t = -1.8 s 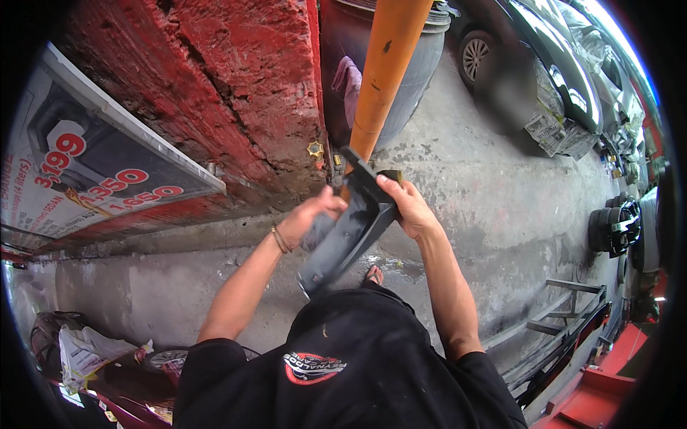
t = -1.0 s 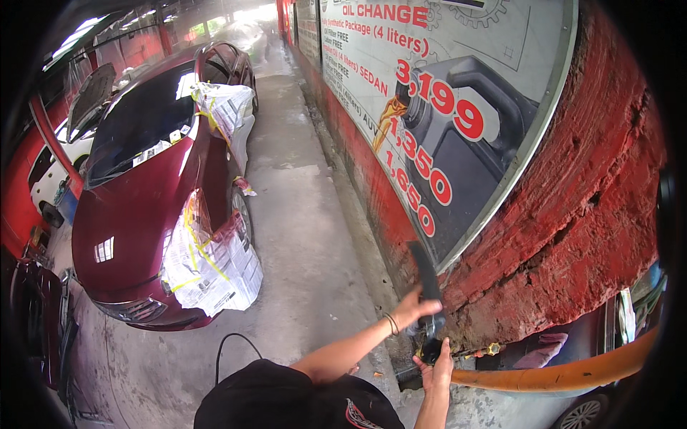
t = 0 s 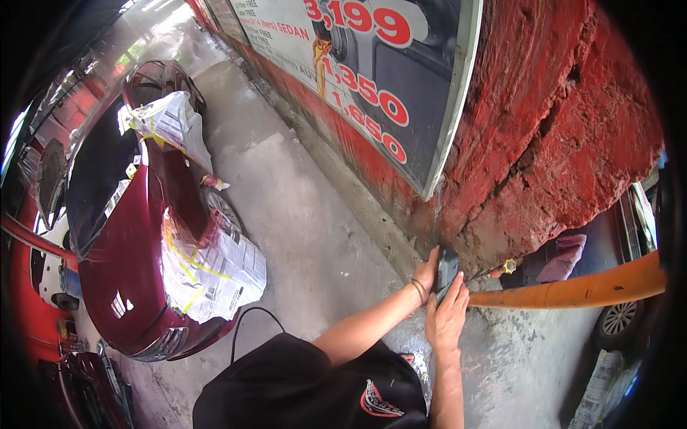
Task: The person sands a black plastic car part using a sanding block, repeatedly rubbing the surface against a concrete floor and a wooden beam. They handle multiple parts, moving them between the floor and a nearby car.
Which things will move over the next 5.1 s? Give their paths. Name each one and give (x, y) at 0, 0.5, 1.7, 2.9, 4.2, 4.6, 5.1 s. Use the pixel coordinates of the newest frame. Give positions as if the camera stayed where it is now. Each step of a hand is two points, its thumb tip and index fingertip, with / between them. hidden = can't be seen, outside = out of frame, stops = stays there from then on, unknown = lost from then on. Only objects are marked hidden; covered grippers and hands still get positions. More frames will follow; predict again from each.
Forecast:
black plastic mud flap: (445, 272) (453, 284) (418, 294) (437, 282) hidden (433, 306) (430, 282)
gray and yellow sanding block: hidden hidden (450, 307) (433, 283) (430, 275) (437, 275) (435, 295)
left hand: (434, 247)/(446, 265) (455, 254)/(464, 267) (422, 290)/(428, 289) (433, 282)/(441, 285) (424, 280)/(434, 283) (434, 283)/(436, 291) (425, 270)/(433, 274)
right hand: (434, 297)/(464, 274) (446, 326)/(472, 304) (448, 307)/(450, 304) (428, 289)/(436, 278) (425, 285)/(431, 274) (435, 275)/(437, 272) (430, 293)/(434, 294)

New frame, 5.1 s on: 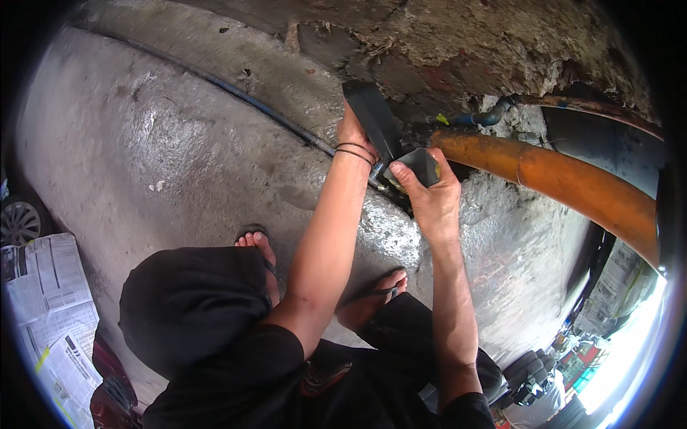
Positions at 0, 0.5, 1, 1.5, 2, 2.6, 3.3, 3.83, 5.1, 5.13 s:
black plastic mud flap: (372, 120) (387, 125) (391, 131) (378, 111) (337, 118) (356, 120) (372, 116) hidden (340, 141) (335, 141)
gray and yellow sanding block: (415, 168) (413, 163) (423, 183) (393, 127) (429, 162) (412, 147) (385, 161) (382, 116) (414, 165) (417, 165)
left hand: (345, 89)/(373, 96) (364, 105)/(390, 111) (364, 102)/(390, 113) (361, 111)/(385, 112) (319, 93)/(334, 79) (346, 102)/(369, 97) (359, 101)/(381, 107) (374, 111)/(391, 114) (335, 126)/(343, 126) (335, 126)/(344, 128)
right hand: (397, 167)/(408, 164) (391, 160)/(412, 153) (403, 172)/(422, 171) (375, 126)/(400, 119) (437, 161)/(438, 148) (401, 144)/(433, 133) (354, 214)/(374, 159) (364, 147)/(392, 104) (445, 169)/(429, 152) (444, 171)/(430, 155)

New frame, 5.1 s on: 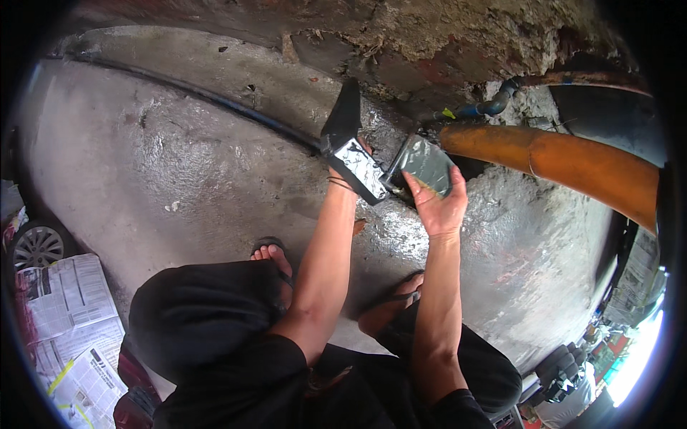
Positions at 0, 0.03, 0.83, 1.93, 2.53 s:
black plastic mud flap: (349, 148) (343, 148) (325, 162) (368, 128) (370, 133)
gray and yellow sanding block: (424, 166) (428, 166) (429, 143) (371, 185) (418, 183)
left hand: (342, 133)/(350, 132) (342, 133)/(351, 134) (330, 165)/(336, 177) (348, 120)/(364, 121) (372, 109)/(382, 99)
right hand: (456, 168)/(438, 151) (456, 170)/(440, 154) (438, 148)/(435, 138) (363, 211)/(363, 167) (414, 170)/(424, 166)

